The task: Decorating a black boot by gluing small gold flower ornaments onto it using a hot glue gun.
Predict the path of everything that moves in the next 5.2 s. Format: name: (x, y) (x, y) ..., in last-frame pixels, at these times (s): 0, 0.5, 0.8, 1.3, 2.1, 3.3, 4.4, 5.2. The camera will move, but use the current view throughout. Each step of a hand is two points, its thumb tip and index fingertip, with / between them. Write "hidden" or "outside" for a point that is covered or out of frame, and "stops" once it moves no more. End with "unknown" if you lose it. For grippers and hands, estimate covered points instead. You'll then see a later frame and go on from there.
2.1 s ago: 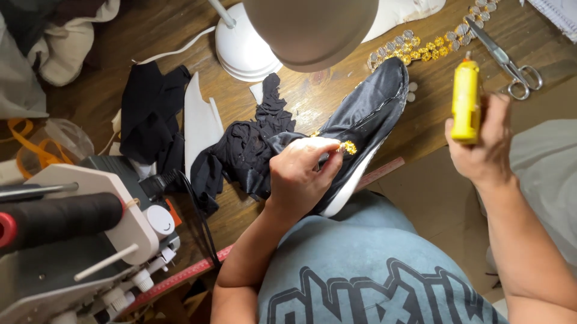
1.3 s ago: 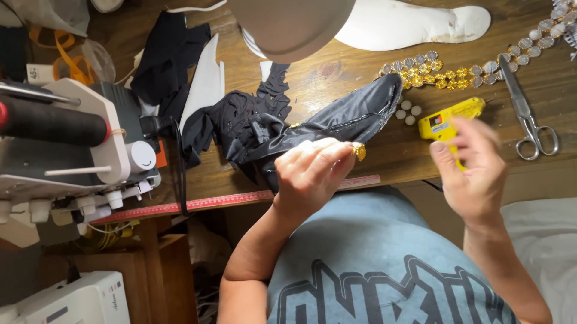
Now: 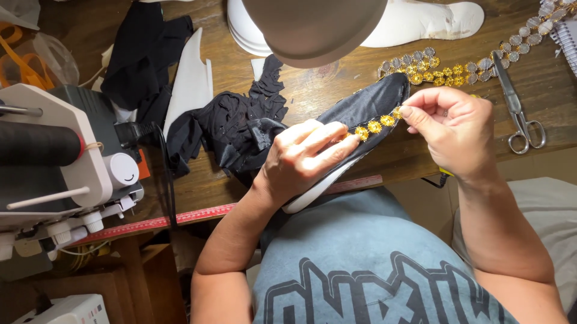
black boot with white sole: (338, 131) (339, 128) (338, 128) (339, 130) (334, 139) (331, 137) (337, 122) (335, 144)
short strip of gold flower ornaments: (362, 133) (355, 127) (354, 126) (352, 127) (339, 132) (339, 131) (363, 117) (346, 129)
left hand: (342, 135)/(353, 140) (336, 131)/(350, 131) (336, 132)/(351, 128) (328, 139)/(345, 125) (325, 143)/(335, 136) (326, 145)/(338, 133) (377, 160)/(364, 118) (407, 168)/(402, 90)
right hand: (402, 105)/(406, 106) (394, 104)/(397, 104) (394, 103)/(400, 103) (386, 136)/(378, 120) (366, 151)/(361, 124) (377, 149)/(385, 128) (390, 143)/(392, 112) unknown

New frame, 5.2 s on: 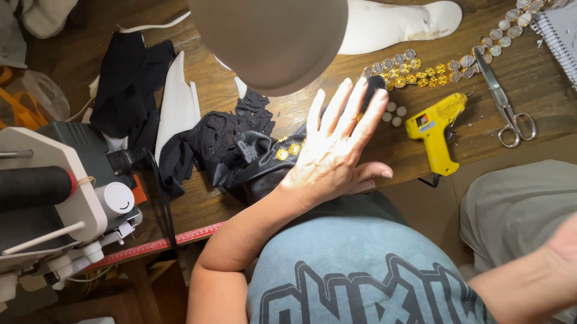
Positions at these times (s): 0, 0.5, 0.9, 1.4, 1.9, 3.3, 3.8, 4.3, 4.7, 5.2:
yellow hot glue gun: (435, 124) (435, 124) (435, 124) (435, 124) (435, 124) (435, 124) (435, 124) (435, 124) (427, 118) (369, 215)
black boot with white sole: (293, 160) (293, 160) (293, 160) (317, 154) (304, 162) (313, 146) (311, 156) (321, 151) (330, 148) (343, 154)
short strip of gold flower ornaments: (295, 149) (295, 149) (295, 149) (295, 149) (327, 137) (345, 123) (342, 134) stops
left hand: (397, 174)/(383, 98) (257, 218)/(271, 209) (273, 192)/(243, 162) (318, 190)/(248, 150) (272, 165)/(247, 145) (310, 304)/(308, 298) (279, 181)/(263, 169) (272, 176)/(265, 172) (275, 167)/(262, 149) (278, 177)/(262, 149)

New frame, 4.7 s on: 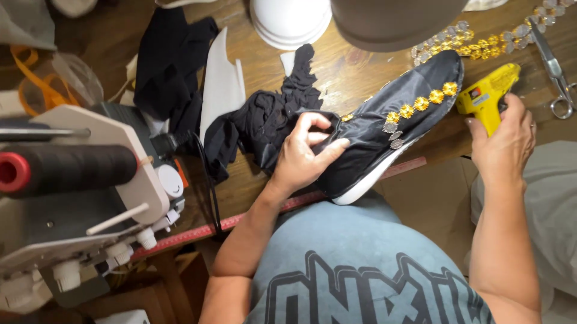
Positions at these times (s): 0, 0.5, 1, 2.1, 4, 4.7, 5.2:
yellow hot glue gun: (487, 94) (449, 182) (381, 148) outside outside outside outside
left hand: (344, 145)/(327, 128) (350, 155)/(330, 128) (340, 151)/(323, 124) (336, 163)/(336, 172) outside outside outside
right hand: (470, 122)/(508, 98) (439, 217)/(440, 188) (407, 174)/(395, 172) (510, 231)/(554, 202) outside outside outside

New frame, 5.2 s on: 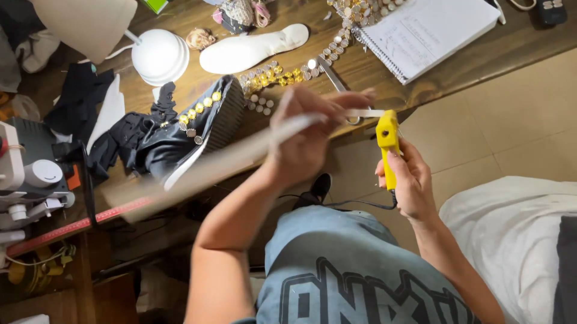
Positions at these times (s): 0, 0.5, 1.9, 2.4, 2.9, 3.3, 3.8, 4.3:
yellow hot glue gun: (388, 140) (384, 153) (354, 166) (328, 118) (292, 130) (217, 158) (202, 155) (207, 179)
black boot with white sole: (191, 133) (191, 133) (191, 133) (191, 133) (191, 133) (190, 143) (201, 140) (171, 135)
long translucent glue stick: (257, 147) (295, 231) (217, 240) (406, 224) (334, 196) (248, 196) (213, 179) hidden
left hand: (329, 109)/(331, 116) (350, 181)/(342, 181) (288, 190)/(278, 197) (318, 168)/(321, 163) (251, 187)/(260, 178) (113, 134)/(112, 127) (150, 134)/(151, 122) (178, 146)/(180, 119)
right hand: (391, 153)/(385, 141) (379, 178)/(391, 161) (329, 184)/(377, 171) (325, 156)/(337, 129) (304, 150)/(302, 149) (209, 173)/(213, 159) (192, 168)/(200, 158) (194, 192)/(204, 182)

